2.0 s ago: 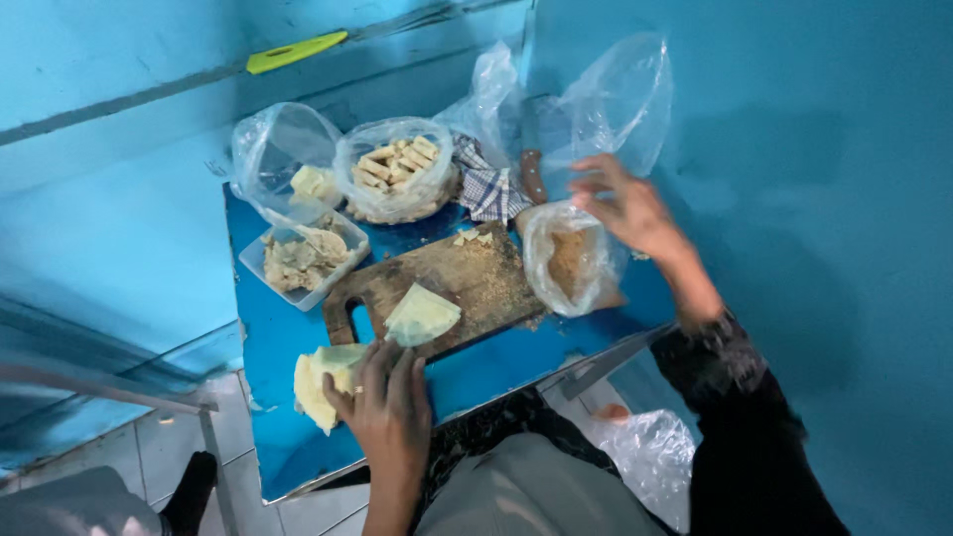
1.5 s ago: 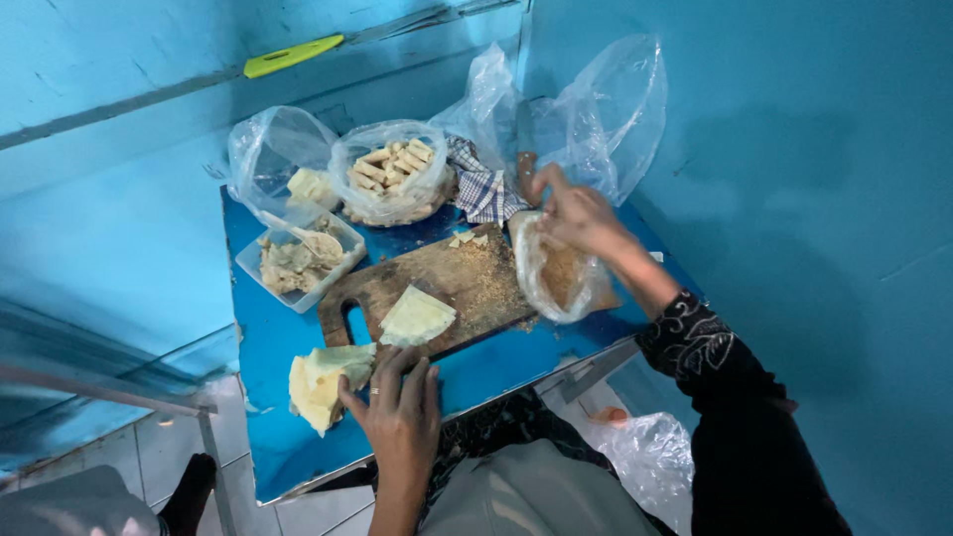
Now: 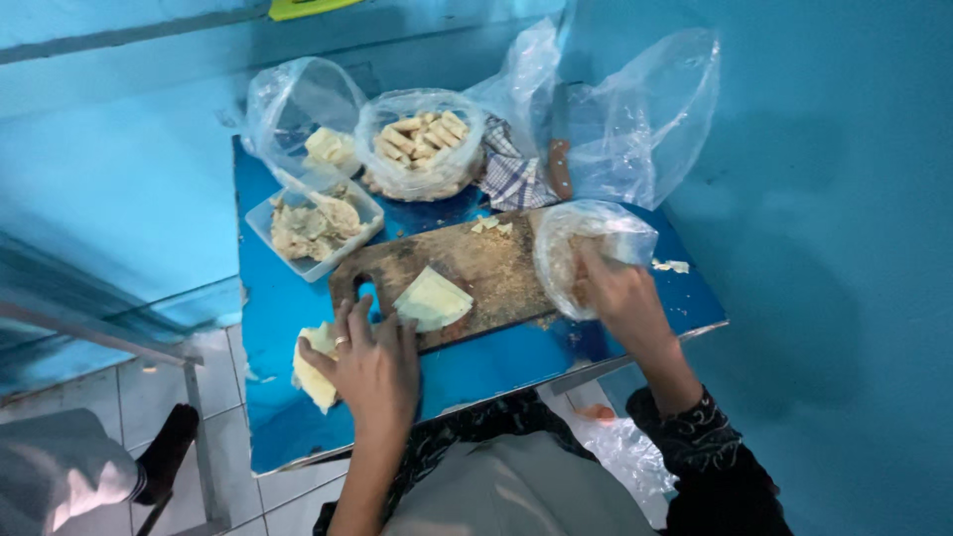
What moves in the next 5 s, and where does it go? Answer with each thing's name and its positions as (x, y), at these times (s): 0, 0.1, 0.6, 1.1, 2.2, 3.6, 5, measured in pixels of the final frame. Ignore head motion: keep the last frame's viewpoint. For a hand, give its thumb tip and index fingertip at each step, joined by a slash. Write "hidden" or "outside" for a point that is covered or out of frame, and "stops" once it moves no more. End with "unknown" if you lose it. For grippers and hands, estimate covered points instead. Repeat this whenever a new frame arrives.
left hand: (406, 323)/(392, 318) (408, 324)/(393, 319) (407, 322)/(396, 323) (418, 320)/(411, 322) (418, 322)/(413, 312) (425, 329)/(415, 324) (424, 297)/(417, 291)
right hand: (582, 278)/(581, 243) (584, 270)/(585, 241) (436, 304)/(440, 288) (471, 309)/(472, 279) (451, 311)/(450, 287) (449, 320)/(443, 306) (438, 299)/(440, 289)

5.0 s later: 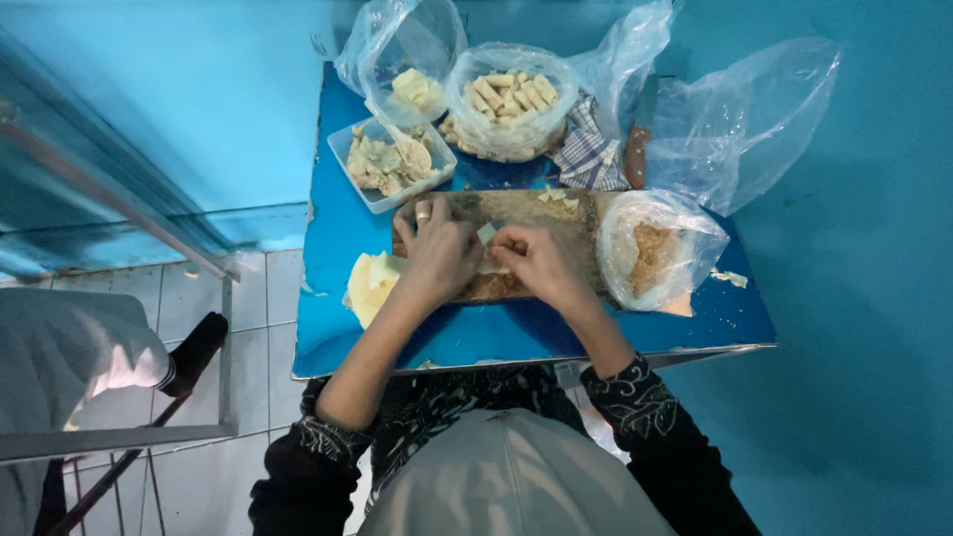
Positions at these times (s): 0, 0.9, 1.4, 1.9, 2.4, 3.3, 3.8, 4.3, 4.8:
thin pale pastry wrapper: (488, 247) (489, 246) (481, 231) (506, 165) hidden hidden hidden hidden hidden
left hand: (476, 251)/(471, 245) (478, 251)/(480, 230) (461, 256)/(457, 222) (466, 266)/(448, 235) (465, 267)/(443, 246) (466, 256)/(456, 244) (460, 256)/(451, 222) (473, 260)/(486, 225) (474, 262)/(473, 248)
right hand: (492, 255)/(495, 246) (497, 248)/(501, 240) (487, 216)/(499, 199) (509, 179)/(509, 171) (586, 108)/(601, 88) (609, 238)/(626, 224) (486, 256)/(488, 236) (515, 259)/(523, 251) (504, 261)/(499, 250)

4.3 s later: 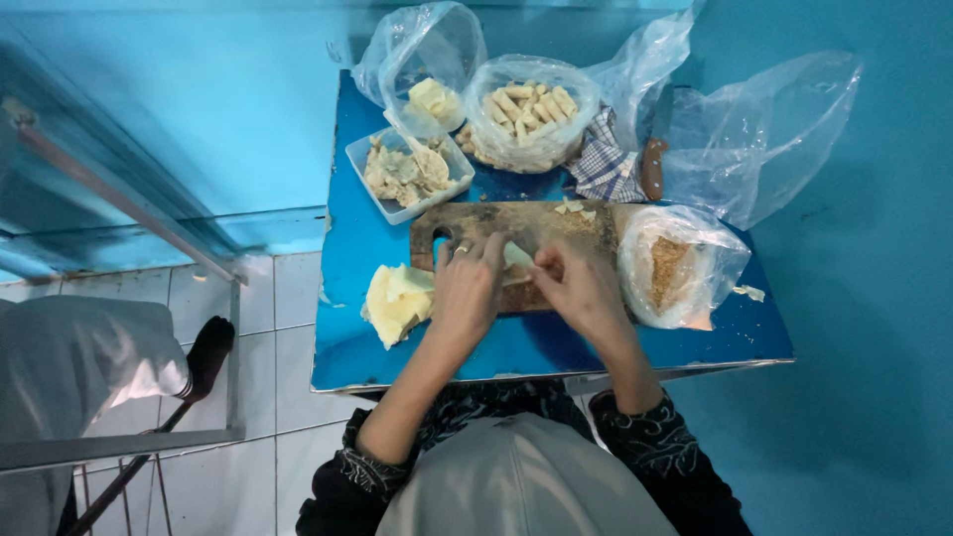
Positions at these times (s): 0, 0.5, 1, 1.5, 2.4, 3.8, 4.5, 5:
thin pale pastry wrapper: (515, 264) (508, 261) (507, 252) (507, 250) (507, 254) (541, 111) hidden hidden
stack of pale yellow pastry wrappers: (398, 301) (398, 301) (398, 301) (398, 301) (398, 301) (422, 292) (417, 290) (469, 260)
left hand: (492, 271)/(505, 237) (492, 273)/(491, 259) (494, 259)/(492, 242) (483, 266)/(486, 256) (494, 275)/(501, 257) (411, 289)/(402, 269) (411, 268)/(406, 257) (459, 270)/(444, 219)
right hand: (534, 271)/(542, 262) (522, 273)/(517, 262) (512, 262)/(516, 260) (516, 271)/(516, 255) (518, 264)/(522, 251) (543, 126)/(557, 109) (433, 274)/(429, 261) (485, 243)/(476, 240)

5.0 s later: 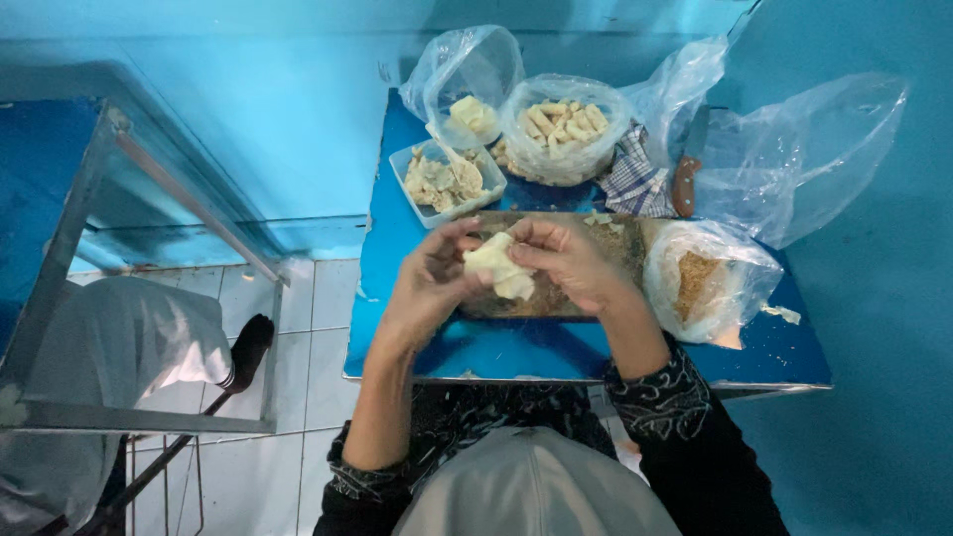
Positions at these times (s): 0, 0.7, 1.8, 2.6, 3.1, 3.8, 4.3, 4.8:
stack of pale yellow pastry wrappers: (499, 265) (426, 292) stops
triangular pale pastry wrapper: hidden (532, 269) (536, 292) (523, 297) (528, 302) (528, 292) (507, 268) (541, 276)
torn pale pastry wrapper piece: hidden hidden hidden hidden hidden hidden (522, 334) (542, 359)
left hand: (489, 275)/(477, 226) (499, 264)/(522, 250) (530, 275)/(534, 255) (517, 282)/(514, 251) (525, 291)/(522, 252) (518, 285)/(509, 241) (498, 254)/(498, 223) (515, 273)/(536, 254)
right hand: (515, 251)/(506, 248) (559, 267)/(547, 244) (552, 320)/(551, 255) (549, 310)/(564, 296) (546, 303)/(558, 284) (541, 326)/(551, 313) (543, 338)/(537, 329) (555, 279)/(561, 245)

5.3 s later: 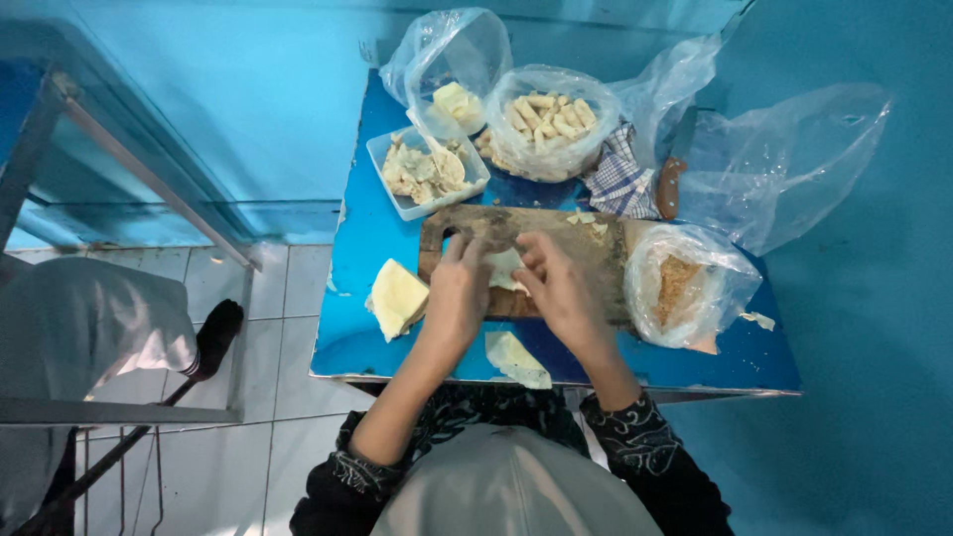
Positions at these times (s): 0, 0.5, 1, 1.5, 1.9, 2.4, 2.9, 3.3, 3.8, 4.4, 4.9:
torn pale pastry wrapper piece: (517, 359) (517, 359) (508, 359) (520, 313) (510, 312) (516, 320) (519, 318) (534, 313) (524, 302) (519, 319) (516, 300)
left hand: (485, 271)/(499, 244) (483, 293)/(491, 265) (481, 277)/(489, 257) (505, 319)/(513, 299) (499, 319)/(499, 294) (502, 328)/(502, 299) (492, 320)/(490, 287) (478, 332)/(491, 304) (521, 324)/(516, 304) (500, 313)/(512, 307) (497, 295)/(492, 273)
right hand: (516, 274)/(524, 240) (538, 301)/(519, 284) (524, 386)/(526, 360) (535, 336)/(539, 317) (521, 342)/(529, 316) (535, 316)/(544, 296) (555, 319)/(565, 290) (571, 312)/(575, 305) (538, 329)/(536, 314) (537, 315)/(534, 290) (537, 292)/(533, 266)

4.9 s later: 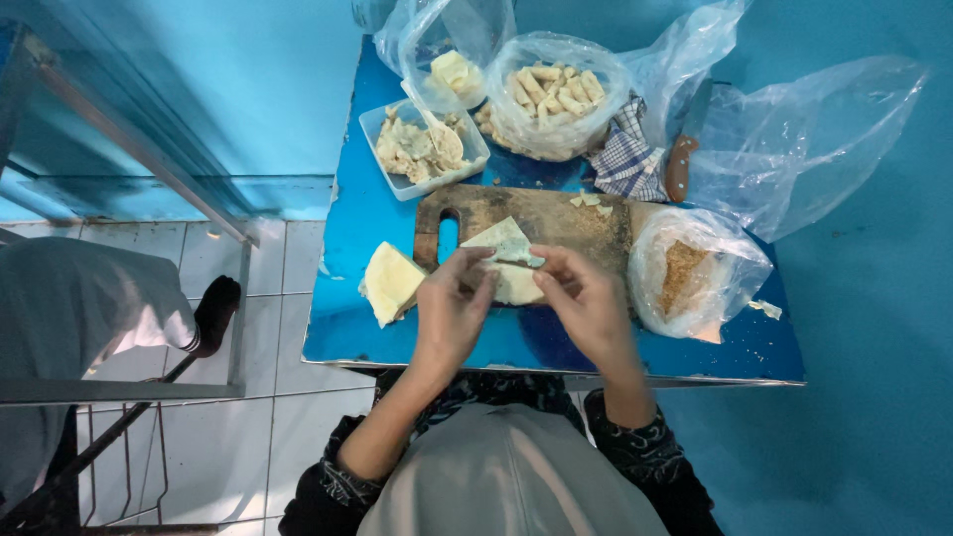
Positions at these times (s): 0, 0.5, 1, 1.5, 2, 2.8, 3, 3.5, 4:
left hand: (495, 279)/(490, 255) (487, 285)/(492, 258) (492, 285)/(495, 243) (491, 286)/(489, 249) (492, 285)/(491, 259) (489, 279)/(491, 234) (492, 282)/(497, 237) (510, 281)/(494, 245) (504, 280)/(499, 261)
right hand: (537, 276)/(534, 249) (529, 271)/(527, 253) (536, 263)/(535, 246) (515, 254)/(518, 236) (502, 244)/(500, 229) (515, 251)/(520, 238) (517, 240)/(522, 227) (464, 188)/(443, 159) (484, 162)/(464, 157)

